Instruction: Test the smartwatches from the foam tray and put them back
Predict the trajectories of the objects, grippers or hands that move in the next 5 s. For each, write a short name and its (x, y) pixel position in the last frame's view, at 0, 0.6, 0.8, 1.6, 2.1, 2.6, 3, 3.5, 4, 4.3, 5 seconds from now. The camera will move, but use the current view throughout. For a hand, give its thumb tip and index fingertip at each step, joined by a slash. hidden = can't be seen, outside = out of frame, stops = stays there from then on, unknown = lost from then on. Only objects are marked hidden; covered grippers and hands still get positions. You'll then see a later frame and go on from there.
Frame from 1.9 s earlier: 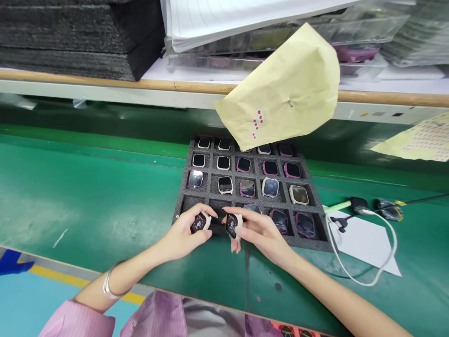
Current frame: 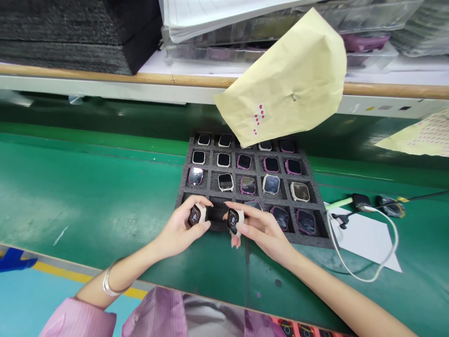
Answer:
silver smartwatch: (197, 215) (202, 210) (204, 212) (199, 215) (200, 216) (199, 217) (200, 219) (217, 197) (218, 199) (217, 199) (226, 203)
silver smartwatch: (235, 221) (236, 214) (239, 214) (232, 218) (236, 222) (237, 223) (239, 225) (262, 207) (261, 209) (261, 208) (257, 204)
left hand: (210, 221)/(210, 207) (209, 218)/(211, 193) (206, 217)/(213, 195) (214, 223)/(212, 207) (211, 225)/(214, 209) (210, 225)/(215, 211) (210, 226)/(215, 212) (230, 207)/(237, 190) (228, 206)/(235, 192) (228, 205)/(234, 191) (226, 202)/(236, 189)
right hand: (238, 225)/(225, 203) (240, 219)/(230, 197) (240, 217)/(231, 196) (238, 221)/(227, 199) (239, 226)/(226, 204) (241, 227)/(229, 204) (244, 228)/(230, 204) (273, 210)/(252, 181) (270, 209)/(249, 184) (269, 209)/(250, 185) (263, 206)/(248, 184)

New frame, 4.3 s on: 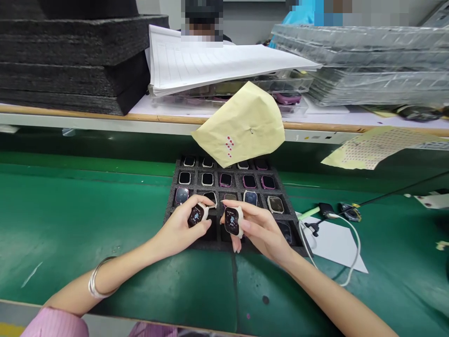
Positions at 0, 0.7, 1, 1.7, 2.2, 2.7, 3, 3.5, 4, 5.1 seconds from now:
silver smartwatch: (198, 215) (206, 218) (206, 220) (204, 220) (182, 225) (177, 220) (175, 228) (170, 234) (199, 226) (197, 232)
silver smartwatch: (234, 221) (233, 215) (234, 217) (233, 222) (197, 223) (193, 248) stops
purple smartwatch: (228, 219) (228, 219) (228, 219) (228, 219) (228, 219) (228, 219) (227, 233) (219, 246) (230, 220) (228, 235)
left hand: (208, 220)/(213, 207) (205, 218)/(215, 206) (203, 222)/(212, 208) (206, 223)/(212, 207) (190, 221)/(194, 210) (184, 221)/(187, 211) (184, 239)/(185, 221) (185, 246)/(185, 224) (216, 234)/(214, 216) (208, 241)/(208, 230)
right hand: (239, 221)/(224, 201) (236, 219)/(225, 200) (236, 218)/(224, 199) (230, 230)/(222, 204) (200, 230)/(192, 209) (247, 224)/(245, 219) (241, 234)/(239, 236) (219, 247)/(219, 243) (235, 212)/(222, 203) (234, 236)/(216, 214)

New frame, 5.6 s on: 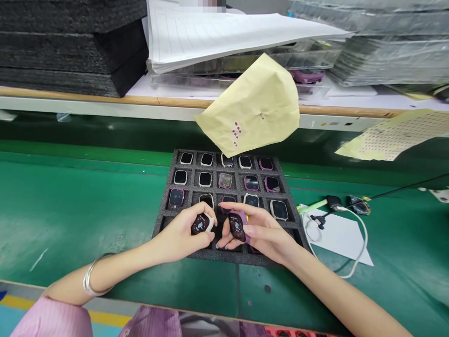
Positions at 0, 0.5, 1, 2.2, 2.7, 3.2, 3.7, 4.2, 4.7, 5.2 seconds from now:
silver smartwatch: (202, 224) (201, 224) (202, 229) (204, 219) (203, 216) (206, 217) (208, 221) (196, 230) (185, 237) (181, 232)
purple smartwatch: (239, 226) (240, 229) (241, 232) (234, 221) (234, 220) (233, 223) (234, 232) (232, 240) (222, 236) (227, 237)
left hand: (210, 235)/(213, 225) (208, 234)/(211, 225) (208, 238)/(212, 229) (208, 212)/(217, 205) (202, 218)/(214, 202) (202, 226)/(216, 205) (205, 230)/(217, 209) (206, 226)/(209, 213) (195, 231)/(200, 219) (189, 247)/(194, 218)
right hand: (241, 227)/(221, 205) (243, 229)/(221, 206) (242, 233)/(220, 209) (239, 223)/(224, 206) (240, 209)/(225, 199) (236, 218)/(226, 205) (236, 225)/(227, 216) (236, 225)/(221, 222) (226, 228)/(214, 228) (255, 230)/(255, 226)

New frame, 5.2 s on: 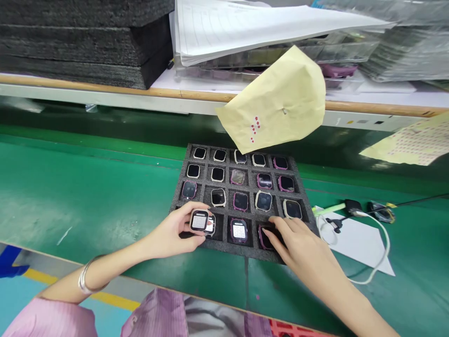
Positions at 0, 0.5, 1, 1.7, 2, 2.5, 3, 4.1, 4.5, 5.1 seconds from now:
silver smartwatch: (199, 221) (189, 222) (189, 227) stops
purple smartwatch: (267, 237) (271, 237) (294, 233) (270, 202) (268, 206) (263, 204) (265, 210) (264, 212) (264, 212) (259, 209)
purple smartwatch: (189, 190) (189, 190) (194, 189) (218, 186) (217, 193) (220, 200) (221, 201) (220, 202) (219, 201) (222, 198)
left hand: (204, 237)/(209, 210) (193, 213)/(193, 210) (198, 190)/(195, 186) (237, 188)/(234, 175) (228, 196)/(233, 183) (229, 205)/(236, 188) (229, 207)/(237, 192) (227, 206)/(234, 196) (226, 205)/(234, 194) (231, 204)/(234, 183)
right hand: (269, 228)/(269, 225) (262, 235)/(265, 229) (284, 223)/(269, 207) (264, 203)/(248, 182) (263, 208)/(246, 186) (261, 207)/(247, 184) (262, 213)/(243, 192) (262, 214)/(243, 194) (262, 212)/(244, 191) (263, 208)/(246, 188)

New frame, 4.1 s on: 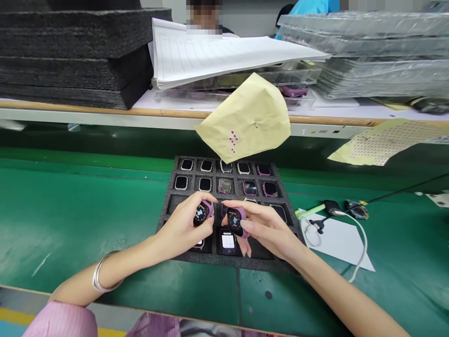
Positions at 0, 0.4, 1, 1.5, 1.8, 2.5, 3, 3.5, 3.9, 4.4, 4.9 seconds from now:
purple smartwatch: (237, 221) (238, 221) (235, 218) (239, 211) (239, 212) (255, 234) (257, 243) stops
purple smartwatch: (203, 213) (202, 212) (205, 209) (211, 209) (211, 210) (202, 219) (192, 222) (187, 214) (178, 206) stops
purple smartwatch: hidden hidden hidden hidden hidden hidden (282, 243) (282, 241) (296, 240) (265, 219) (252, 208)
left hand: (210, 217)/(216, 206) (209, 215)/(216, 204) (213, 214)/(215, 193) (210, 211)/(220, 200) (210, 212)/(219, 200) (211, 218)/(214, 206) (199, 215)/(206, 206) (192, 205)/(199, 200) (192, 204)/(191, 201) (218, 209)/(211, 206) (219, 196)/(215, 193)
right hand: (240, 222)/(223, 204) (240, 220)/(224, 201) (242, 216)/(226, 197) (241, 212)/(229, 193) (238, 216)/(228, 199) (257, 244)/(246, 222) (280, 241)/(282, 242) (277, 240)/(282, 235) (290, 238)/(291, 237) (272, 214)/(255, 197) (258, 209)/(247, 191)

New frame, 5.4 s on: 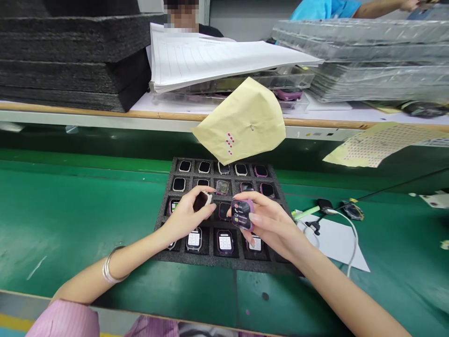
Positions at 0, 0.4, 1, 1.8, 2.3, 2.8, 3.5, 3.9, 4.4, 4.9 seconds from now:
purple smartwatch: (242, 213) (241, 213) (241, 216) (238, 220) (242, 222) (241, 222) (239, 225) (239, 223) (236, 220) (238, 212)
silver smartwatch: (203, 201) (202, 207) (202, 210) (205, 214) (206, 216) (206, 217) (206, 217) (205, 215) (202, 212) (206, 205)
left hand: (216, 204)/(216, 191) (216, 209)/(216, 193) (212, 214)/(216, 195) (214, 218)/(219, 198) (216, 219)/(220, 199) (216, 219)/(221, 199) (215, 221)/(221, 203) (214, 219)/(219, 199) (211, 213)/(215, 193) (215, 207)/(214, 195)
right hand: (248, 214)/(236, 197) (247, 214)/(234, 197) (248, 216)/(235, 201) (246, 221)/(230, 202) (246, 225)/(231, 205) (245, 224)/(230, 206) (242, 227)/(228, 210) (242, 227)/(230, 209) (241, 216)/(225, 198) (242, 206)/(229, 193)

